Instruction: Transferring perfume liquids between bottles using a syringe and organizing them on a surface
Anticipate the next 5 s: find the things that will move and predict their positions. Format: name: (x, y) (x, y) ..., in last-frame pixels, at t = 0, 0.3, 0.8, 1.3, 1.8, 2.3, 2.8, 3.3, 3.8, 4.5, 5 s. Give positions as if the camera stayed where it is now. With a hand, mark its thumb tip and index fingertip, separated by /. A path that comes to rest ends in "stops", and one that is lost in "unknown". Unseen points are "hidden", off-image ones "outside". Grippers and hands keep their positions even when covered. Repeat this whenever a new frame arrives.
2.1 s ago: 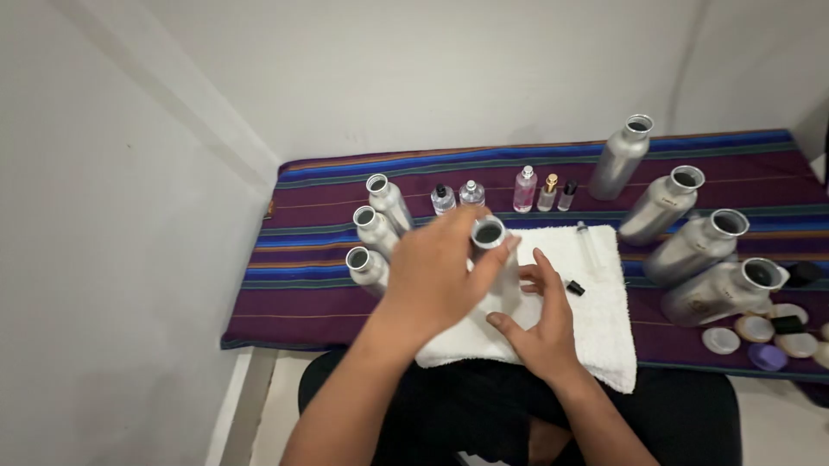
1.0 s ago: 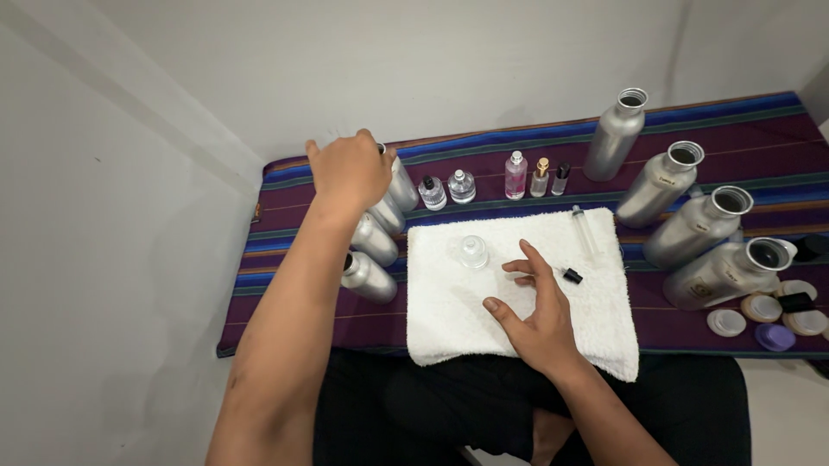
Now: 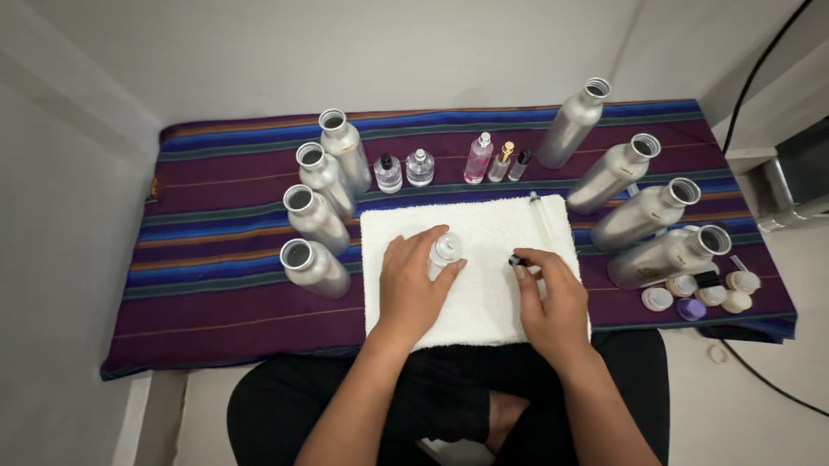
round clear glass perfume bottle: (444, 251) (448, 257) (458, 268) (458, 272) (461, 270) (444, 206) (449, 178) (447, 164) stops
black spray top: (518, 260) (519, 272) (506, 266) (489, 270) (488, 263) (448, 193) (450, 165) (450, 148) stops
left hand: (461, 263)/(445, 228) (457, 268)/(450, 233) (459, 277)/(462, 246) (461, 284)/(470, 254) (464, 283)/(462, 245) (462, 219)/(435, 189) (463, 200)/(439, 173) (470, 200)/(457, 188) (472, 199)/(458, 184) (472, 267)/(461, 228) (472, 266)/(462, 237)
right hand: (523, 267)/(518, 253) (533, 267)/(515, 261) (506, 273)/(507, 255) (491, 270)/(490, 280) (482, 272)/(479, 256) (480, 275)/(497, 237) (475, 283)/(486, 246) (474, 284)/(480, 251) (474, 284)/(479, 252) (656, 278)/(737, 278) (625, 262)/(681, 246)

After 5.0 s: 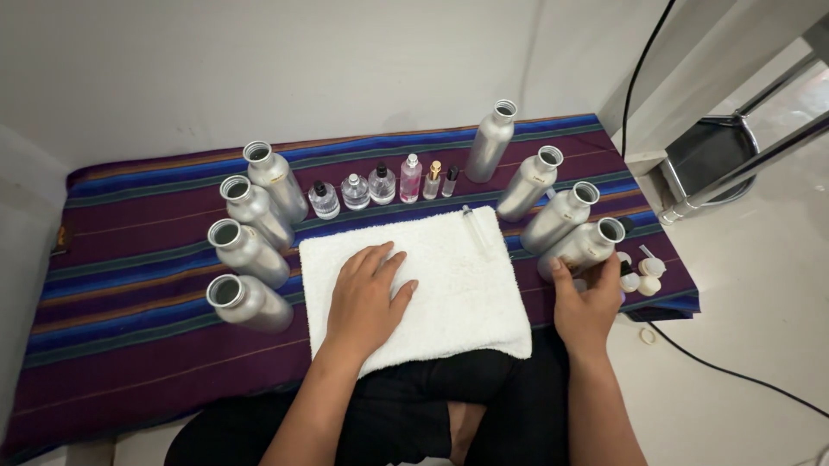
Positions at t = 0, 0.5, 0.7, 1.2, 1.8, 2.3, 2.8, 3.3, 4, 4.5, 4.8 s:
labeled aluminum bottle: (579, 249) (583, 260) (562, 264) (410, 265) (410, 269) (408, 276) (408, 276) (408, 276) (408, 276) (408, 276) (416, 270)
pink perfume bottle: (411, 181) (411, 181) (411, 181) (411, 181) (409, 186) (400, 223) (384, 239) (390, 248) (374, 254) (364, 257) (367, 258)
silver spray top: (412, 160) (412, 160) (412, 160) (412, 160) (420, 170) (433, 186) (401, 210) (423, 214) (472, 226) (465, 242) (461, 250)
left hand: (413, 281)/(402, 255) (416, 280)/(404, 255) (416, 280)/(404, 254) (422, 295)/(399, 254) (427, 308)/(402, 260) (401, 262)/(361, 201) (383, 268)/(367, 230) (386, 275)/(371, 238) (370, 276)/(352, 239) stops
right hand: (552, 261)/(595, 241) (556, 271)/(604, 256) (533, 279)/(579, 257) (413, 296)/(416, 242) (412, 184)/(405, 168) (409, 216)/(419, 181) (412, 218)/(380, 213) (416, 226)/(400, 218) (470, 231)/(476, 222) (450, 277)/(442, 239) (395, 304)/(419, 254)

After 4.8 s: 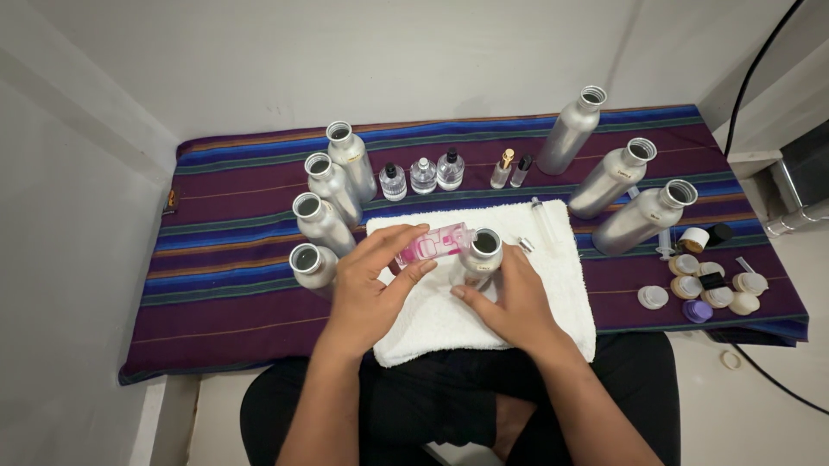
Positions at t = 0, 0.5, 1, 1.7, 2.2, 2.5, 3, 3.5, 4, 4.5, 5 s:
pink perfume bottle: (433, 243) (448, 224) (442, 206) (470, 180) (471, 180) (473, 179) (472, 178) (468, 180) (451, 192) (438, 211) (489, 181)
left hand: (432, 260)/(427, 224) (461, 229)/(438, 196) (473, 193)/(445, 179) (500, 176)/(486, 156) (502, 178)/(487, 157) (502, 179)/(491, 158) (505, 180)/(493, 158) (505, 181)/(486, 160) (485, 185)/(462, 170) (474, 193)/(441, 186) (516, 198)/(512, 166)

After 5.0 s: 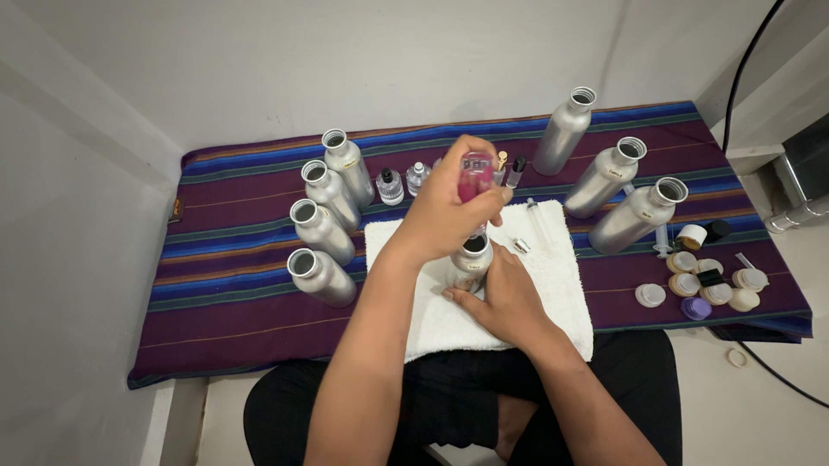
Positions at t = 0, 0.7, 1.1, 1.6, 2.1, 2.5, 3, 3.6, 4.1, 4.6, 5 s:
labeled aluminum bottle: (470, 264) hidden hidden (451, 260) (451, 260) (451, 260) (451, 260) (451, 260) (451, 260) (463, 260) (475, 258)
pink perfume bottle: (475, 181) (479, 231) (463, 252) (406, 236) (428, 246) (439, 260) (454, 284) (458, 287) (492, 132) (468, 169) (472, 165)
silver spray top: (521, 246) (521, 246) (521, 246) (521, 246) (554, 233) (552, 255) (509, 280) (513, 280) (487, 198) (472, 149) (475, 143)
left hand: (503, 198)/(498, 166) (513, 228)/(486, 211) (495, 249)/(476, 227) (409, 241)/(393, 231) (439, 262)/(404, 240) (452, 283)/(416, 253) (471, 307)/(441, 274) (473, 312)/(445, 275) (468, 295)/(429, 227) (466, 297)/(454, 250) (475, 295)/(461, 250)
right hand: (450, 294)/(477, 244) (449, 294)/(465, 266) (460, 295)/(466, 273) (512, 252)/(521, 223) (548, 240)/(559, 226) (550, 262)/(553, 251) (505, 288)/(505, 270) (511, 283)/(508, 270) (501, 135)/(506, 105) (471, 165)/(469, 142) (502, 167)/(501, 159)

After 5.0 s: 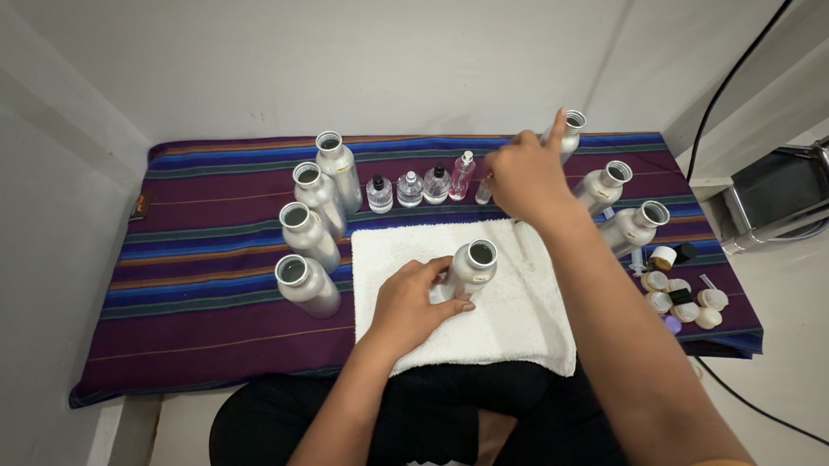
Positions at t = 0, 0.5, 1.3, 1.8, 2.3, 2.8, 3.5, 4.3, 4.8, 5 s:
slim frosted glass vial: (484, 190) (481, 217) (460, 257) (457, 258) (454, 253) (443, 251) (458, 243) (485, 214) stops
gold spray top: (507, 185) (519, 195) (494, 235) (496, 242) (572, 219) (504, 258) (511, 261) stops
left hand: (467, 308)/(452, 262) (457, 257)/(438, 213) (457, 270)/(462, 245) (456, 274)/(458, 246) (451, 270)/(454, 243) (438, 264)/(433, 240) (473, 245)/(462, 225) (512, 218)/(510, 210) (493, 202)/(501, 208) (495, 200)/(502, 207)
right hand: (493, 182)/(491, 174) (508, 201)/(510, 193) (488, 246)/(480, 241) (504, 246)/(487, 245) (567, 222)/(570, 211) (512, 264)/(505, 251) (458, 292)/(487, 240) stops

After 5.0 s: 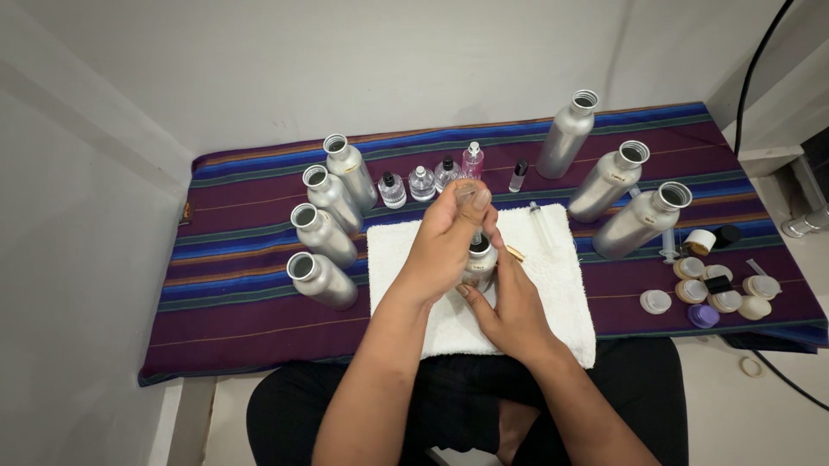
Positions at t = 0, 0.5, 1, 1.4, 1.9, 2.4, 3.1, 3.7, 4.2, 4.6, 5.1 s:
slim frosted glass vial: (470, 206) (472, 205) (473, 205) (474, 204) (473, 205) (473, 205) (474, 205) (482, 207) (475, 226) (467, 229) (434, 248)
left hand: (483, 193)/(494, 200) (484, 190)/(491, 196) (480, 189)/(490, 195) (483, 191)/(493, 194) (482, 193)/(493, 196) (483, 194)/(494, 197) (483, 194)/(496, 197) (509, 211)/(512, 201) (496, 239)/(484, 211) (493, 243)/(476, 219) (438, 259)/(426, 233)
right hand: (457, 287)/(493, 232) (458, 288)/(494, 230) (457, 287)/(492, 230) (460, 289)/(496, 233) (462, 289)/(495, 234) (461, 287)/(495, 233) (462, 288)/(497, 234) (463, 290)/(491, 238) (462, 289)/(488, 239) (458, 292)/(488, 235) (515, 260)/(515, 249)

